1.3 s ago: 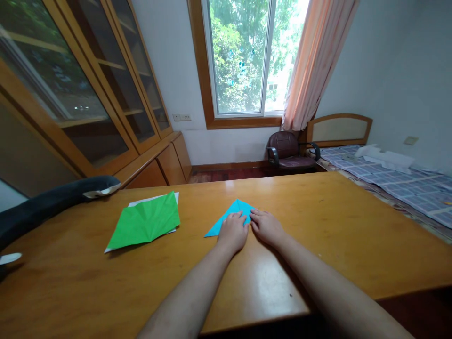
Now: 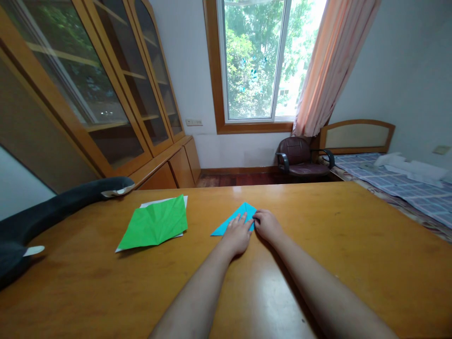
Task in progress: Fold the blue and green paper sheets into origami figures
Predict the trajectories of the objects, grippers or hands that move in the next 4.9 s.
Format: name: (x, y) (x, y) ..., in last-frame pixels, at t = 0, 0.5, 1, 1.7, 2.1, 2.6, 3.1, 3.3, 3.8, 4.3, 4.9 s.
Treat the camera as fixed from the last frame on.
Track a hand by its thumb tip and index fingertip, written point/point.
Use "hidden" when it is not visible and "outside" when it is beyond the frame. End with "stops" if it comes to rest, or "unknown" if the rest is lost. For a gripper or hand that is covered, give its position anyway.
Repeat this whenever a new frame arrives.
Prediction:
blue origami paper: (241, 217) (242, 219) (241, 227) (246, 222) (244, 214) (244, 221) (245, 226) (247, 227) (251, 227) (254, 231) (253, 231)
left hand: (250, 232)/(253, 221) (235, 223)/(234, 215) (235, 225)/(236, 213) (232, 210)/(230, 205) (239, 217)/(236, 209) (229, 214)/(226, 203) (234, 220)/(235, 219) (238, 222)/(238, 221) (250, 235)/(248, 219) (250, 231)/(252, 220) (255, 238)/(253, 220)
right hand: (255, 220)/(251, 221) (254, 225)/(251, 223) (245, 246)/(246, 218) (254, 221)/(247, 216) (252, 219)/(247, 218) (265, 209)/(264, 200) (266, 219)/(260, 217) (265, 215)/(262, 215) (264, 206)/(261, 210) (256, 219)/(254, 211) (257, 224)/(250, 220)

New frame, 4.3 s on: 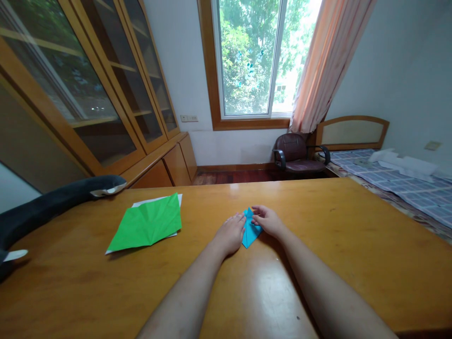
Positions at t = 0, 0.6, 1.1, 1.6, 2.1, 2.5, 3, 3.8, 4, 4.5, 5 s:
blue origami paper: (250, 229) (249, 229) (248, 229) (247, 232) (245, 232) (245, 233) (243, 223) (239, 224) (241, 223) (241, 222) (242, 218)
left hand: (246, 229)/(248, 218) (251, 236)/(249, 218) (251, 237)/(249, 218) (256, 245)/(249, 217) (256, 250)/(245, 217) (254, 253)/(243, 218) (249, 236)/(238, 215) (232, 230)/(231, 220) (231, 229)/(231, 223) (230, 230)/(231, 214) (230, 222)/(230, 208)
right hand: (251, 217)/(250, 209) (252, 221)/(246, 218) (251, 221)/(245, 212) (248, 222)/(244, 212) (245, 224)/(244, 212) (242, 227)/(244, 212) (251, 223)/(247, 222) (247, 229)/(247, 225) (248, 229)/(249, 216) (249, 230)/(249, 209) (254, 221)/(252, 202)

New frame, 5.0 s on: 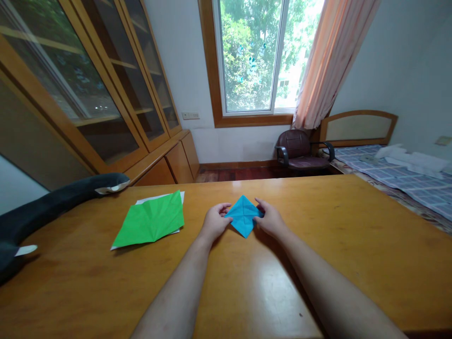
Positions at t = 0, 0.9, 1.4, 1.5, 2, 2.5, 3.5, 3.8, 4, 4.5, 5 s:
blue origami paper: (244, 216) (244, 207) (243, 207) (243, 207) (245, 206) (245, 207) (244, 212) (244, 212) (244, 211) (246, 212) (248, 203)
left hand: (232, 220)/(232, 205) (232, 210)/(231, 205) (231, 209)/(228, 206) (231, 209)/(229, 207) (233, 211)/(234, 210) (234, 214)/(238, 207) (244, 225)/(241, 206) (245, 227)/(242, 209) (244, 222)/(243, 210) (243, 215)/(242, 221) (254, 225)/(253, 211)
right hand: (256, 218)/(254, 199) (258, 208)/(253, 204) (257, 209)/(251, 202) (258, 209)/(252, 202) (259, 208)/(253, 203) (256, 211)/(252, 208) (251, 219)/(250, 217) (249, 223)/(249, 220) (250, 220)/(249, 219) (250, 215)/(252, 222) (255, 209)/(259, 218)

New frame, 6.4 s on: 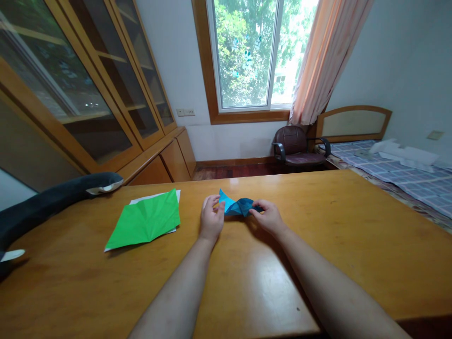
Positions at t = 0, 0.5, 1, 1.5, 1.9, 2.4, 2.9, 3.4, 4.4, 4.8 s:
blue origami paper: (237, 205) (242, 210) (246, 213) (247, 211) (248, 209) (247, 208) (245, 202) (242, 201) (235, 204) (236, 205)
left hand: (223, 202)/(221, 197) (233, 211)/(237, 209) (236, 217)/(242, 220) (241, 215)/(247, 210) (243, 217)/(250, 216) (248, 221)/(248, 208) (245, 218)/(248, 202) (245, 219)/(251, 207) stops
right hand: (251, 210)/(250, 209) (249, 208)/(252, 212) (251, 208)/(253, 214) (253, 209)/(255, 212) (253, 210)/(250, 212) (250, 211)/(247, 210) (249, 208)/(247, 205) (249, 209)/(247, 203) (251, 212)/(247, 200) (254, 210)/(254, 204)

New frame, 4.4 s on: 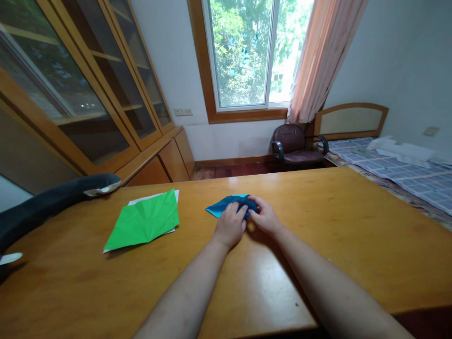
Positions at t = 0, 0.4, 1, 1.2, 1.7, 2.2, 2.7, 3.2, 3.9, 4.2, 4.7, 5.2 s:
blue origami paper: (234, 203) (235, 204) (237, 205) (237, 208) (236, 211) (234, 212) (236, 211) (240, 211) (239, 206) (241, 206) (245, 205) (246, 206)
left hand: (244, 219)/(248, 208) (245, 221)/(250, 209) (246, 217)/(240, 201) (247, 221)/(239, 206) (248, 222)/(246, 220) (217, 200)/(203, 197) (231, 208)/(222, 193) (235, 209)/(239, 208) (237, 209)/(239, 208) (237, 209)/(239, 210) (238, 208)/(243, 208) (246, 212)/(248, 214)
right hand: (250, 210)/(246, 199) (253, 209)/(253, 202) (254, 203)/(250, 200) (254, 204)/(250, 202) (253, 205)/(249, 204) (254, 205)/(248, 204) (253, 208)/(246, 208) (251, 205)/(247, 203) (248, 207)/(248, 200) (248, 207)/(250, 202) (250, 203)/(258, 197) (244, 207)/(249, 195)

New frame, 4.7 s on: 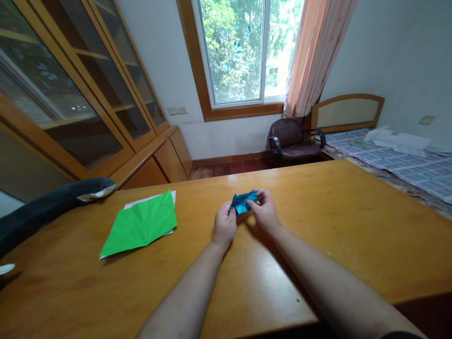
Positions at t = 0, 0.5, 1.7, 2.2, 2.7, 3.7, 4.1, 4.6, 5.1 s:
blue origami paper: (244, 202) (244, 204) (245, 204) (241, 202) (240, 200) (246, 208) (243, 207) (232, 205) (236, 211)
left hand: (236, 206)/(242, 206) (244, 210)/(247, 212) (238, 211)/(243, 203) (236, 210)/(238, 205) (233, 209)/(235, 204) (237, 211)/(241, 209) (235, 210)/(237, 201) (223, 209)/(228, 200) (232, 211)/(236, 205)
right hand: (249, 200)/(256, 194) (242, 205)/(247, 193) (241, 205)/(242, 199) (244, 203)/(240, 200) (246, 200)/(243, 197) unknown

